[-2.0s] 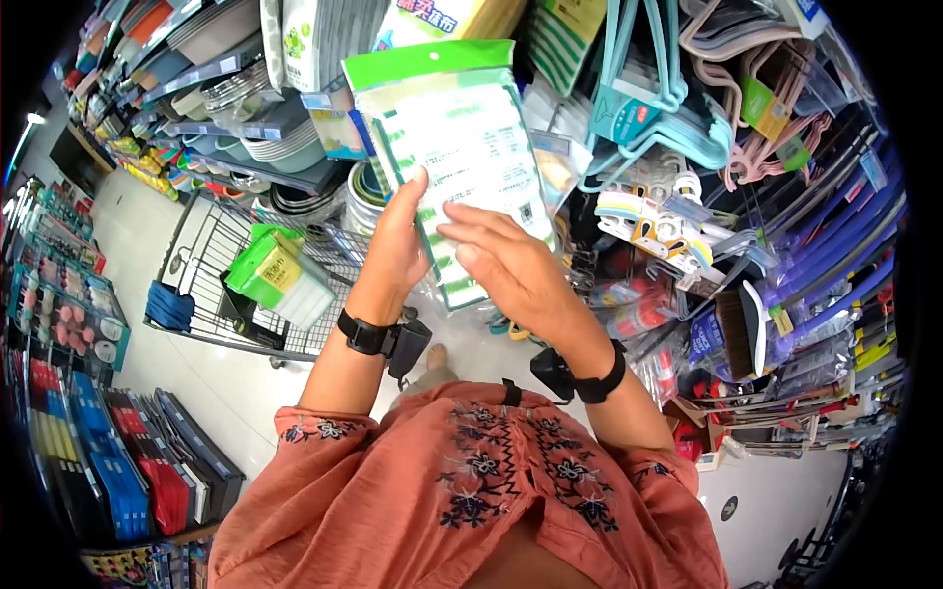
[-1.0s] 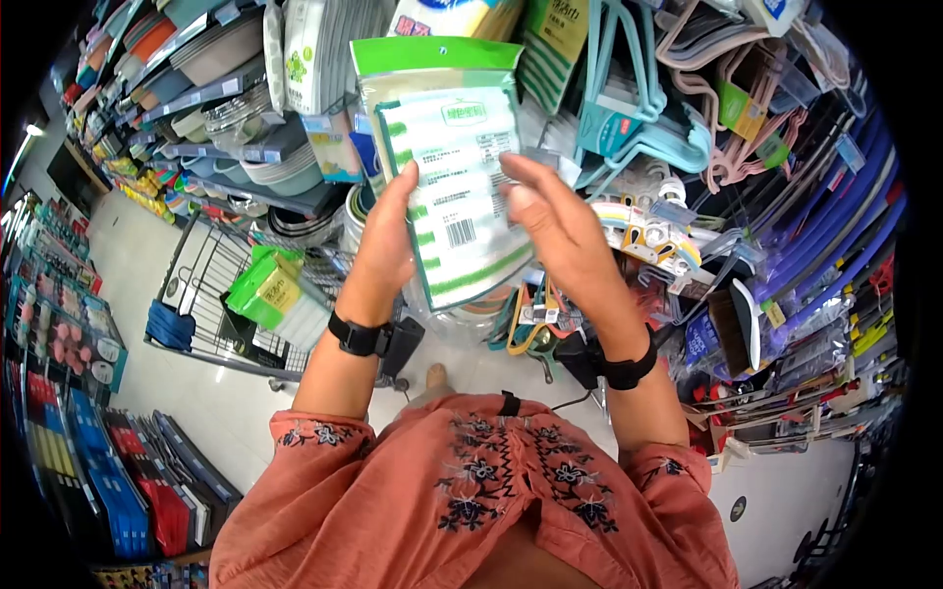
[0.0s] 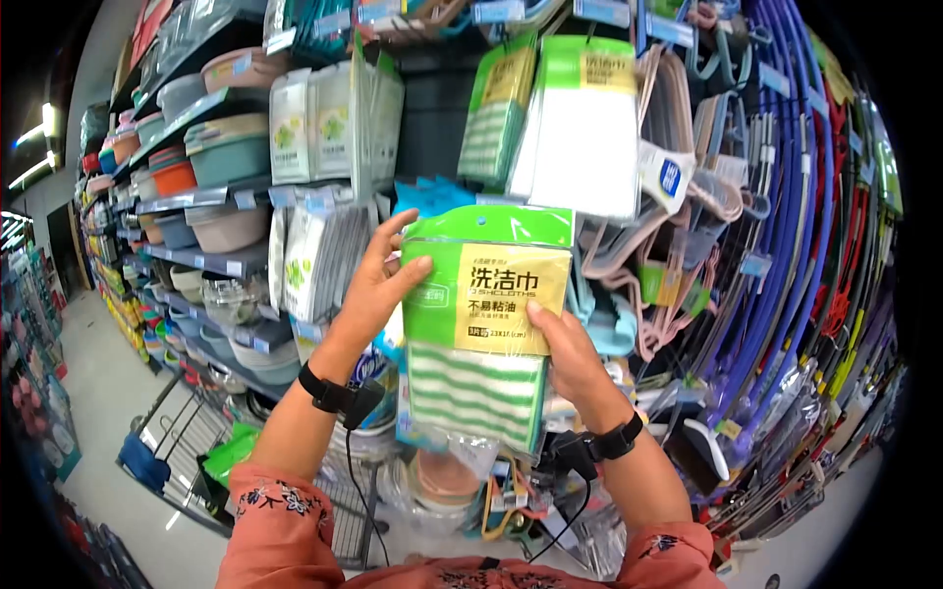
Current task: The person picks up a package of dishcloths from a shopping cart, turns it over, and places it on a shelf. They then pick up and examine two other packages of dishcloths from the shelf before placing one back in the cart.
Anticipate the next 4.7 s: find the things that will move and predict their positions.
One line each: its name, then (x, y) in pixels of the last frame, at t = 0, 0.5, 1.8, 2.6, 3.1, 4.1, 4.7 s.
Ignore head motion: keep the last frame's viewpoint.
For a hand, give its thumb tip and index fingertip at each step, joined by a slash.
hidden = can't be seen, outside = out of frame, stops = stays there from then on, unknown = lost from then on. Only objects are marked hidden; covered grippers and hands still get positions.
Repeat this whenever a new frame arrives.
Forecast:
green-striped dishcloth pack: (480, 331) (473, 188) (485, 103) (484, 102) (493, 108) stops
left hand: (429, 262)/(416, 216) (415, 96)/(417, 75) (466, 35)/(472, 19) (481, 34)/(478, 20) (478, 58)/(461, 29) (327, 217)/(314, 143) (294, 194)/(279, 122)
right hand: (532, 304)/(507, 300) (515, 137)/(496, 141) (521, 67)/(529, 51) (518, 64)/(528, 50) (504, 75)/(510, 70) (422, 338)/(412, 299) (443, 391)/(440, 359)

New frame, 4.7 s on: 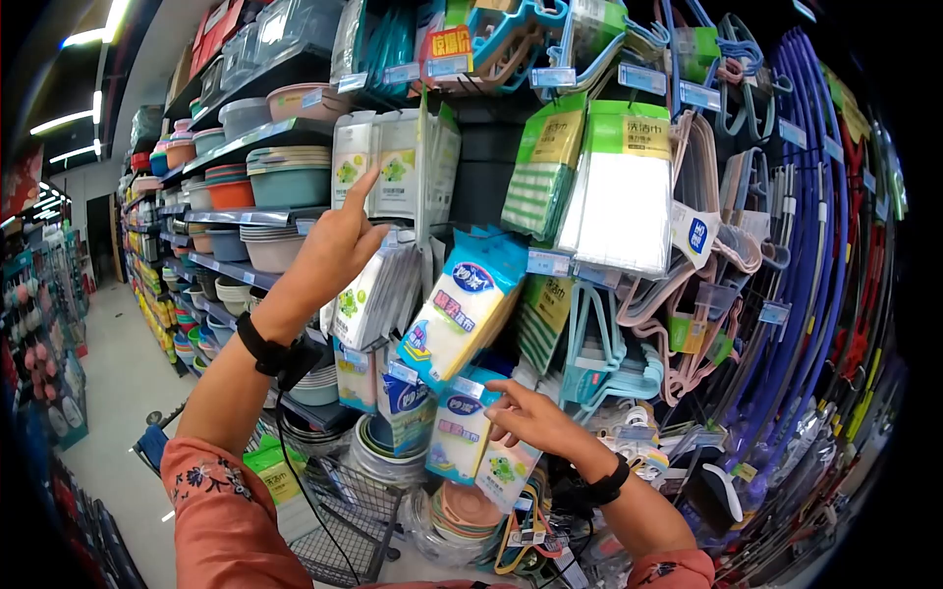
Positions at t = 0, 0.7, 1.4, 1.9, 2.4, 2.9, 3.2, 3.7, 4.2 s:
white dishcloth pack with green top: (283, 483) (283, 483) (283, 483) (283, 483) (283, 483) (281, 491) (273, 471) (288, 407) (347, 393)
left hand: (382, 232)/(373, 167) (294, 263)/(291, 230) (253, 402)/(252, 406) (246, 461)/(246, 460) (248, 469)/(248, 465) (256, 472)/(257, 471) (261, 451)/(263, 447) (246, 348)/(248, 346) (268, 344)/(268, 329)
right hand: (492, 415)/(489, 389) (371, 397)/(376, 380) (347, 436)/(352, 436) (347, 463)/(352, 467) (347, 475)/(351, 479) (342, 483)/(347, 486) (337, 483)/(342, 486) (307, 433)/(314, 413) (359, 405)/(363, 398)

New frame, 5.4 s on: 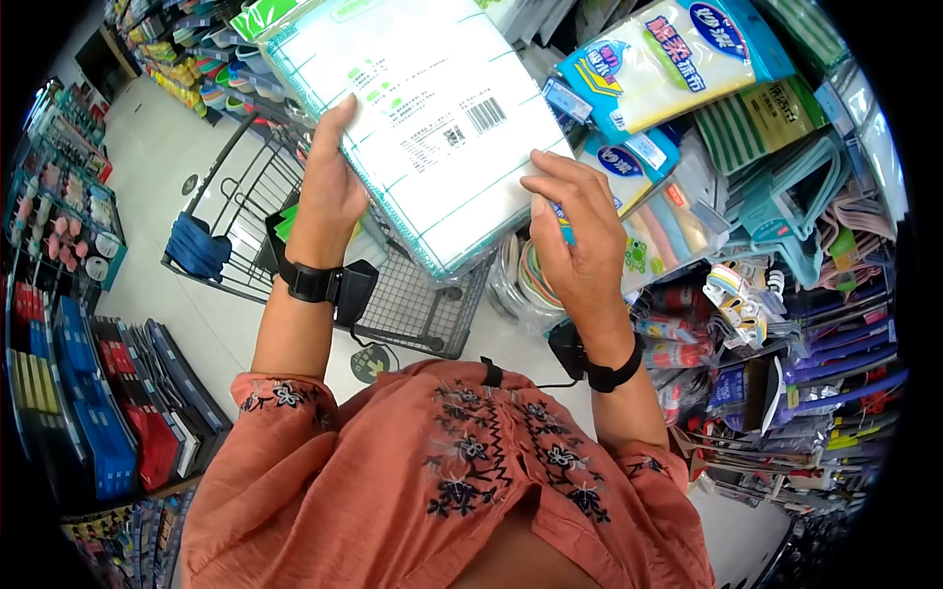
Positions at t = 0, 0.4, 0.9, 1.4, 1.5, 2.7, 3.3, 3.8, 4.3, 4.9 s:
white dishcloth pack with green top: (417, 118) (422, 124) (448, 128) (560, 45) (605, 39) (876, 162) hidden hidden hidden hidden
left hand: (351, 101)/(382, 79) (356, 108)/(388, 86) (370, 111)/(410, 82) (483, 84)/(516, 58) (526, 78)/(549, 53) unknown
right hand: (539, 210)/(534, 184) (551, 212)/(537, 184) (576, 236)/(572, 206) (675, 256)/(690, 200) (691, 258)/(713, 198) unknown

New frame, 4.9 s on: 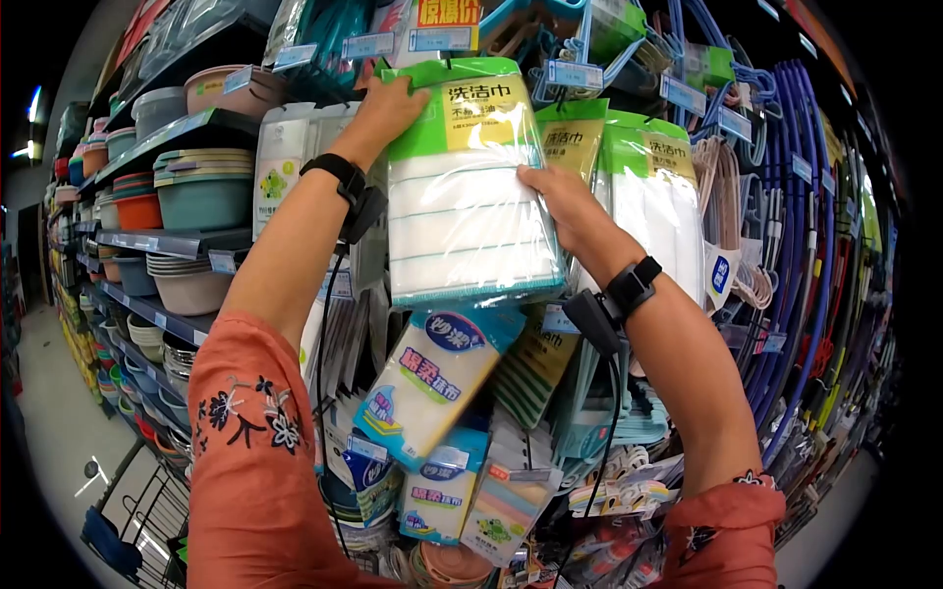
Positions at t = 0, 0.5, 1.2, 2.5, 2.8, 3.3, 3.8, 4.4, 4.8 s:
white dishcloth pack with green top: (470, 184) (468, 165) (443, 202) stops
white dishcloth pack with green top: outside outside outside outside outside (199, 515) (202, 523) (275, 548) (340, 516)
left hand: (429, 93)/(410, 80) (464, 225)/(449, 183) (368, 333)/(364, 290) (214, 550)/(203, 538) (213, 545)/(207, 536) (210, 545)/(208, 540) (224, 555)/(224, 553) (240, 526)/(240, 519) (292, 466)/(294, 443)
right hand: (519, 170)/(511, 171) (490, 156)/(486, 161) (468, 203)/(473, 172) (372, 576)/(369, 577) (359, 578)/(357, 579) (350, 579)/(349, 581) (351, 584)/(350, 586) (342, 570)/(343, 530) (388, 547)/(379, 530)

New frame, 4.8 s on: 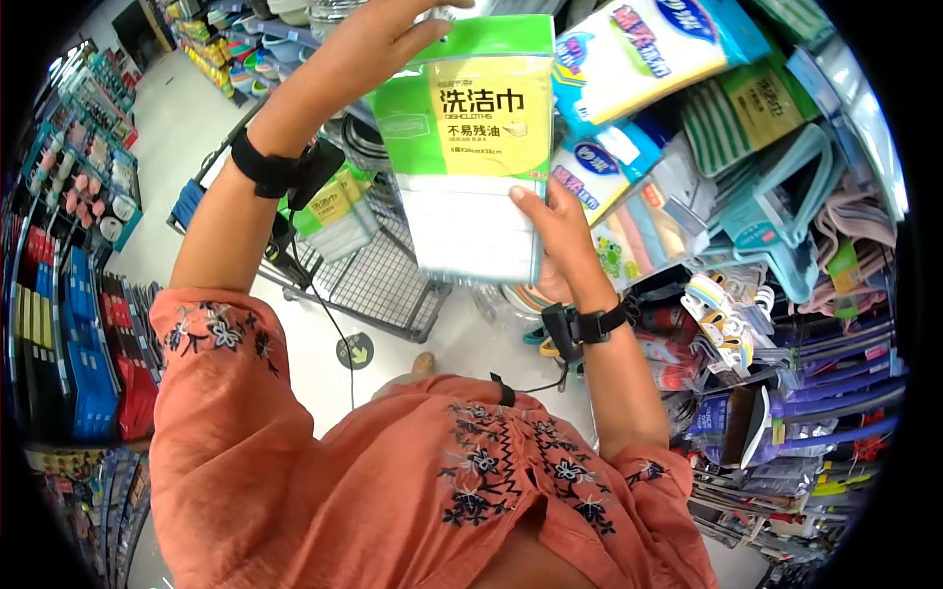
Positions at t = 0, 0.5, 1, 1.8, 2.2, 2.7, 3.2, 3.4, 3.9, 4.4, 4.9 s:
white dishcloth pack with green top: (471, 150) (625, 231) (610, 433) (783, 445) hidden hidden hidden hidden hidden hidden hidden
left hand: (449, 30)/(462, 10) (509, 216)/(489, 152) (545, 304)/(569, 275) (652, 300)/(650, 244) (808, 120)/outside unknown
right hand: (515, 192)/(512, 174) (638, 235)/(623, 212) (529, 446)/(581, 344) (664, 505)/(720, 372) (876, 356)/(879, 279) unknown

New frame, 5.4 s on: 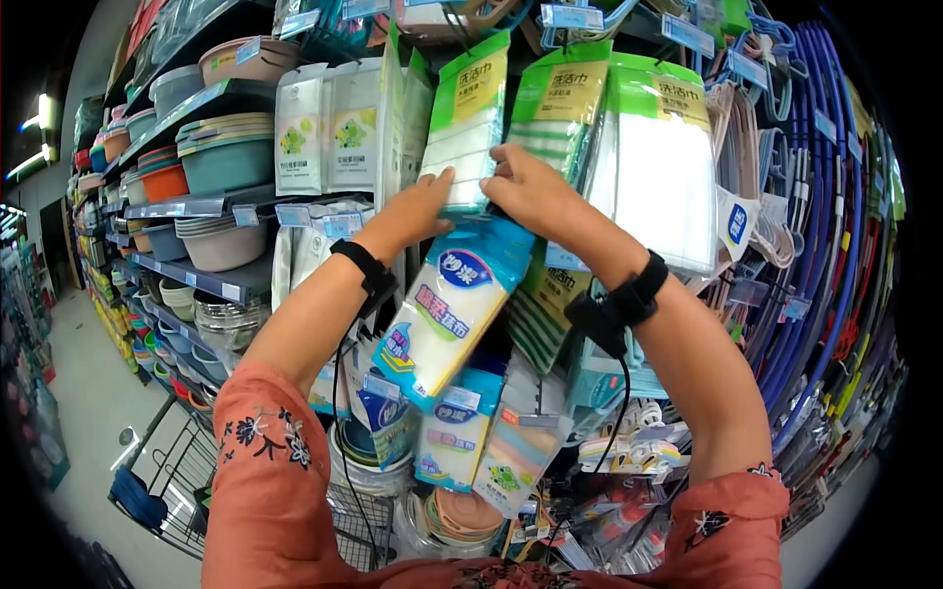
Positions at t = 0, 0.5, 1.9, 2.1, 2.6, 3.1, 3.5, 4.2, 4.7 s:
white dishcloth pack with green top: (466, 125) (484, 133) hidden hidden hidden hidden hidden hidden hidden
white dishcloth pack with green top: (236, 501) (236, 501) (236, 501) (232, 498) (229, 498) (237, 496) (206, 492) (334, 511) (408, 434)
left hand: (445, 221)/(449, 170) (450, 289)/(436, 244) (225, 500)/(221, 489) (225, 497)/(223, 489) (222, 498)/(223, 496) (232, 497)/(236, 497) (216, 457)/(218, 453) (291, 372)/(294, 358) (445, 534)/(415, 450)
right hand: (484, 181)/(497, 153) (499, 456)/(481, 422) (356, 553)/(357, 555) (356, 551)/(357, 553) (342, 554)/(345, 556) (361, 566)/(363, 568) (353, 541)/(359, 527) (394, 510)/(388, 492) (443, 503)/(450, 460)

